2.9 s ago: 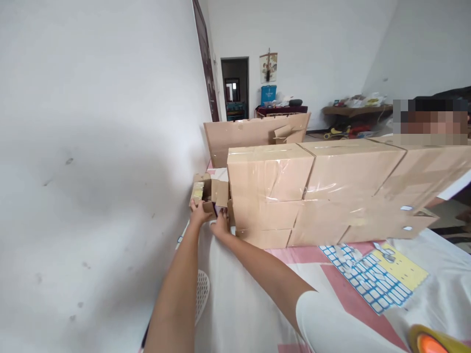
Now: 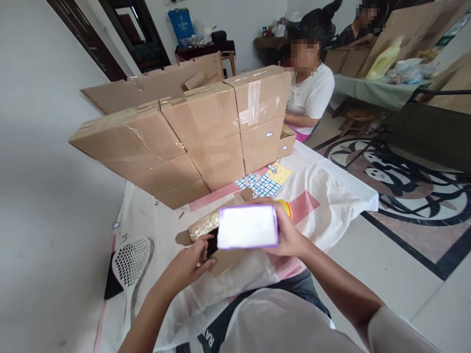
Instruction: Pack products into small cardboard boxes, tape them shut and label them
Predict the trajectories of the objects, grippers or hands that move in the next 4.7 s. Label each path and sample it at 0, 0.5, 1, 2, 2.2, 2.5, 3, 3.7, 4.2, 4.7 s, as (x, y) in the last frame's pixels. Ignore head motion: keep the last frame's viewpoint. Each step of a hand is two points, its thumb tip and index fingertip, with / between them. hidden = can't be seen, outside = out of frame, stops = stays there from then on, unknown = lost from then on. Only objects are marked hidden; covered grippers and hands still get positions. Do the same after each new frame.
small cardboard box with tape-covered flaps: (213, 240) (217, 234) (219, 229) (221, 229) (221, 231) (221, 231) (221, 231) (219, 230) (217, 232) (210, 233)
purple tissue pack: (248, 227) (234, 214) (218, 192) (224, 187) (224, 209) (220, 207) (226, 216) (226, 219) (223, 221) (215, 223)
right hand: (253, 246)/(255, 206) (240, 231)/(238, 204) (220, 200)/(219, 182) (230, 187)/(229, 178) (229, 204)/(240, 188) (226, 211)/(232, 200) (280, 228)/(275, 213) (258, 235)/(258, 233) (245, 242)/(253, 243) (243, 249)/(253, 250)

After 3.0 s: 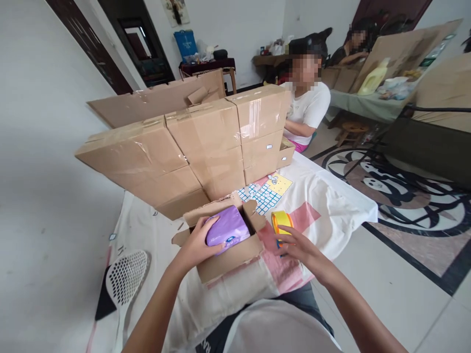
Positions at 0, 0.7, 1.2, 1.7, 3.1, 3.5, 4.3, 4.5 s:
small cardboard box with tape-covered flaps: (223, 241) (220, 244) (218, 246) (210, 248) (238, 247) (244, 261) (240, 257) (235, 263)
purple tissue pack: (227, 229) (226, 232) (224, 234) (216, 237) (242, 258) (239, 259) stops
left hand: (223, 243)/(220, 217) (217, 242)/(226, 224) (212, 244)/(224, 226) (209, 243)/(212, 232) (237, 264)/(250, 251) unknown
right hand: (283, 244)/(277, 227) (260, 251)/(259, 248) (247, 258)/(255, 259) (245, 266)/(255, 267) (271, 262)/(273, 269) (277, 267)/(282, 275) (270, 256)/(257, 249) (268, 260)/(256, 251)

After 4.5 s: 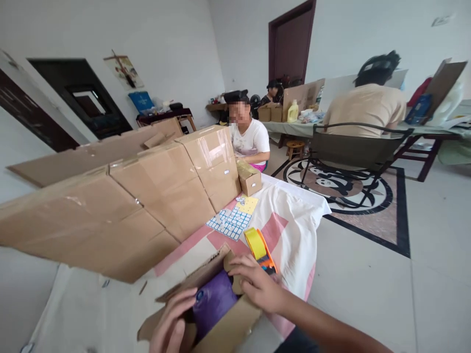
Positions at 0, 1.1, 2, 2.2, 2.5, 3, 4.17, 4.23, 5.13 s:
small cardboard box with tape-covered flaps: (210, 309) (214, 319) (218, 309) (215, 302) (215, 306) (213, 310) (215, 307) (216, 308) (197, 311)
orange tape dispenser with yellow tape: (260, 251) (260, 251) (260, 251) (260, 251) (260, 251) (260, 251) (260, 251) (258, 249) (249, 281)
left hand: (183, 315)/(194, 306) outside/(196, 348) (182, 343)/(183, 309) (213, 324)/(205, 299) (226, 314)/(216, 290) (224, 314)/(214, 291) (223, 311)/(220, 288) (223, 312)/(220, 288) (241, 296)/(234, 289)
right hand: (243, 287)/(228, 281) (245, 285)/(230, 279) (235, 267)/(226, 256) (236, 269)/(226, 261) (239, 271)/(227, 263) (239, 270)/(227, 263) (249, 261)/(246, 244) (254, 259)/(255, 238) unknown

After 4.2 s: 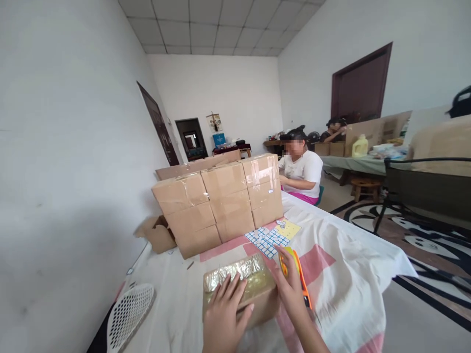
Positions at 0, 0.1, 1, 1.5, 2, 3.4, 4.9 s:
small cardboard box with tape-covered flaps: (240, 291) (240, 292) (225, 284) stops
orange tape dispenser with yellow tape: (294, 272) (289, 267) (274, 293) (285, 314) (276, 320) (293, 312) (322, 288)
left hand: (245, 302)/(246, 280) (245, 303)/(247, 280) (263, 288)/(258, 284) (271, 280)/(277, 300) (261, 276)/(266, 283) outside unknown
right hand: (277, 264)/(277, 250) (282, 265)/(286, 249) unknown

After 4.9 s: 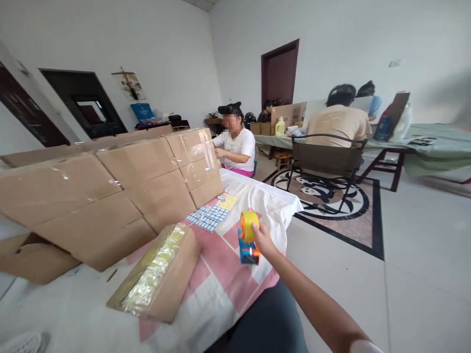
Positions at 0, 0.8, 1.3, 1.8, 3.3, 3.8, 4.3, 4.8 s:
small cardboard box with tape-covered flaps: (157, 273) (157, 273) (157, 273) (158, 269) (154, 278) (153, 279) (155, 275) (142, 295)
orange tape dispenser with yellow tape: (249, 237) (233, 224) stops
small blue-edged label sticker: hidden hidden hidden hidden hidden hidden (213, 207) (202, 208)
right hand: (252, 223)/(246, 229) outside outside (178, 286)/(184, 284) (218, 212)/(214, 211) (219, 212)/(218, 214) (216, 209)/(215, 211) (204, 215)/(199, 211)

